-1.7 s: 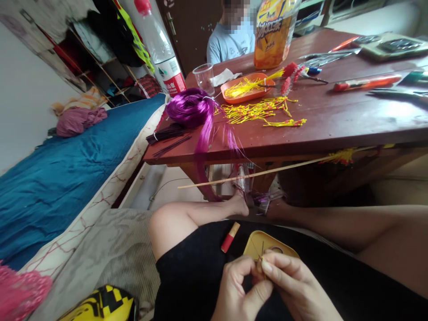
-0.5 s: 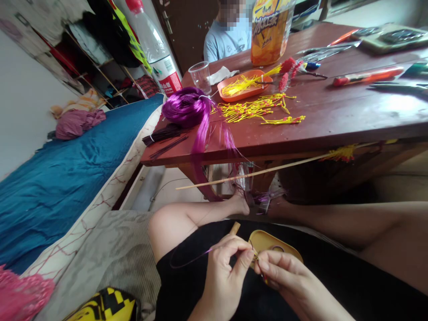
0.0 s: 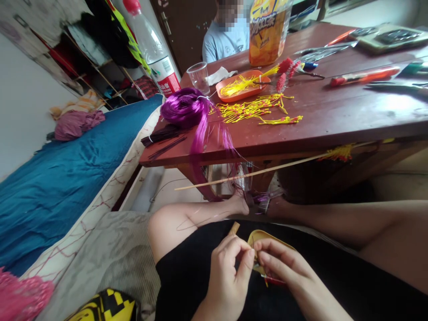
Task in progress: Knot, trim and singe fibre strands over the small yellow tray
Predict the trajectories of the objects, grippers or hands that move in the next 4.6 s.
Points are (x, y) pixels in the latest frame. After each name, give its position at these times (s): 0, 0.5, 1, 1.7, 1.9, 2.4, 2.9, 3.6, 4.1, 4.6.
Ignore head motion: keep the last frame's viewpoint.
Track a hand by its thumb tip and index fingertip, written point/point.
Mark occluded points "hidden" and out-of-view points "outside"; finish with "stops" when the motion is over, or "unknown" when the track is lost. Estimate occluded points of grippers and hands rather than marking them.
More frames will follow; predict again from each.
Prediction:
short yellow cord with fibre strand: (258, 262) (261, 268) (254, 253) (255, 255) (254, 255) (256, 256) (256, 255) (256, 256) (259, 253) (259, 253)
left hand: (243, 245)/(246, 261) (247, 244)/(250, 261) (235, 241)/(241, 253) (239, 245)/(245, 259) (237, 244)/(243, 258) (241, 247)/(247, 263) (243, 245)/(246, 261) (246, 242)/(244, 257) (249, 246)/(254, 261) (261, 258)/(257, 269)
right hand: (249, 249)/(245, 251) (252, 242)/(252, 253) (246, 251)/(245, 262) (245, 247)/(253, 269) (245, 255)/(247, 269) (246, 252)/(250, 269) (248, 251)/(252, 269) (245, 254)/(250, 272) (253, 246)/(254, 262) (253, 248)/(254, 259)

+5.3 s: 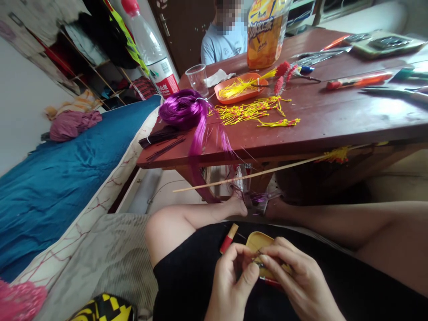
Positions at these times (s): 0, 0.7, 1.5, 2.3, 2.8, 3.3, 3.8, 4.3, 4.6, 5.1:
short yellow cord with fibre strand: (257, 256) (254, 261) (259, 263) (258, 262) (260, 262) (262, 263) (261, 262) (264, 264) (263, 267) (259, 267)
left hand: (251, 259)/(249, 257) (235, 257)/(243, 254) (249, 251)/(247, 266) (248, 250)/(246, 266) (247, 251)/(247, 262) (245, 256)/(252, 269) (245, 250)/(246, 267) (249, 251)/(252, 265) (251, 254)/(250, 271) (248, 251)/(245, 270)
right hand: (251, 253)/(250, 262) (261, 255)/(251, 260) (255, 260)/(260, 276) (257, 262)/(265, 276) (254, 257)/(262, 272) (252, 253)/(260, 270) (257, 255)/(267, 274) (260, 262)/(265, 270) (255, 256)/(264, 271) (254, 266)/(252, 274)

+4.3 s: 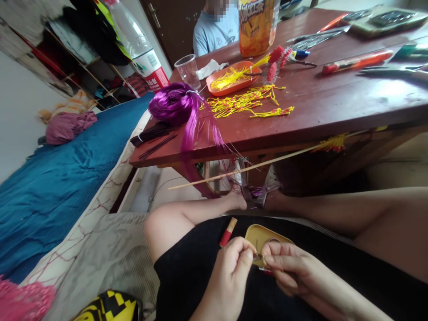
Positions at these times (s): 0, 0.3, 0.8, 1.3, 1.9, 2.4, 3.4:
left hand: (244, 246)/(248, 258) (247, 248)/(245, 264) (243, 245)/(241, 264) (245, 242)/(241, 257) (242, 239)/(248, 259) (247, 247)/(250, 262) (243, 242)/(247, 259)
right hand: (255, 255)/(260, 263) (249, 250)/(259, 264) (250, 259)/(248, 267) (251, 259)/(245, 262) (249, 255)/(253, 267) (250, 251)/(248, 251) (255, 248)/(253, 260)

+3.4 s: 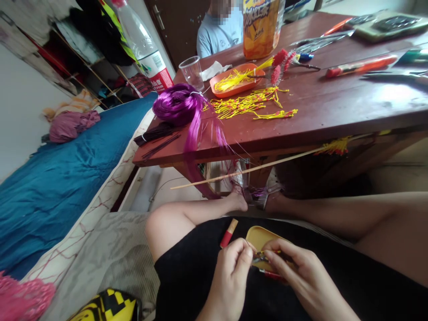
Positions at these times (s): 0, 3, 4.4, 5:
left hand: (244, 242)/(249, 260) (250, 251)/(248, 264) (244, 251)/(250, 259) (244, 265)/(252, 272)

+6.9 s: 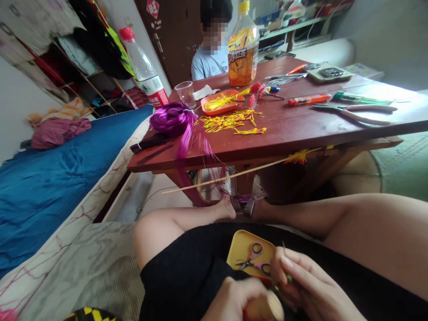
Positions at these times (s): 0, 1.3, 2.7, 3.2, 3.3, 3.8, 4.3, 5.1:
red and gold lighter: (262, 309) hidden outside outside outside outside outside (248, 289)
short yellow cord with fibre strand: hidden outside outside outside outside (283, 319) (300, 300) (323, 274)
green-handled hook needle: (288, 272) hidden hidden hidden hidden hidden hidden (330, 278)
left hand: (275, 320)/(266, 315) outside outside outside outside outside outside (256, 295)/(251, 272)
right hand: (271, 252)/(277, 286) (249, 288)/(263, 316) (249, 305)/outside (248, 286)/(261, 308) (251, 282)/(262, 303) (255, 278)/(268, 303) (248, 277)/(259, 300) (313, 236)/(318, 260)

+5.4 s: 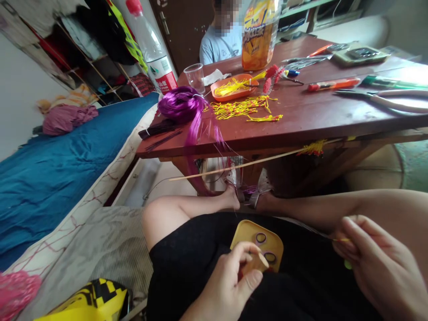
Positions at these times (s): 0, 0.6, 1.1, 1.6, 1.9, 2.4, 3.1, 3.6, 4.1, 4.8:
red and gold lighter: (253, 266) (225, 218) (226, 224) stops
short yellow cord with fibre strand: (342, 240) (360, 230) (283, 238) (261, 238) (228, 222) (221, 234) (231, 237) (234, 242) (223, 230) (248, 262)
green-handled hook needle: (348, 260) (360, 251) (298, 253) (281, 254) (274, 226) (265, 238) (251, 257) stops
small pink-handled scissors: (261, 250) (261, 250) (261, 250) (261, 250) (261, 250) (261, 250) (261, 250) (260, 253) (259, 246) (256, 226)
left hand: (253, 267)/(253, 255) (222, 211)/(219, 208) (260, 240)/(260, 235) (250, 235)/(249, 247) (211, 219)/(209, 224) (206, 216)/(203, 229) (218, 222)/(219, 234) (218, 224)/(218, 236) (212, 224)/(218, 234) (236, 238)/(238, 253)
right hand: (331, 215)/(337, 236) (347, 203)/(356, 224) (275, 216)/(276, 228) (258, 224)/(258, 229) (269, 229)/(270, 238) (228, 230)/(230, 226) (261, 247)/(253, 243) (261, 254)/(257, 257) unknown

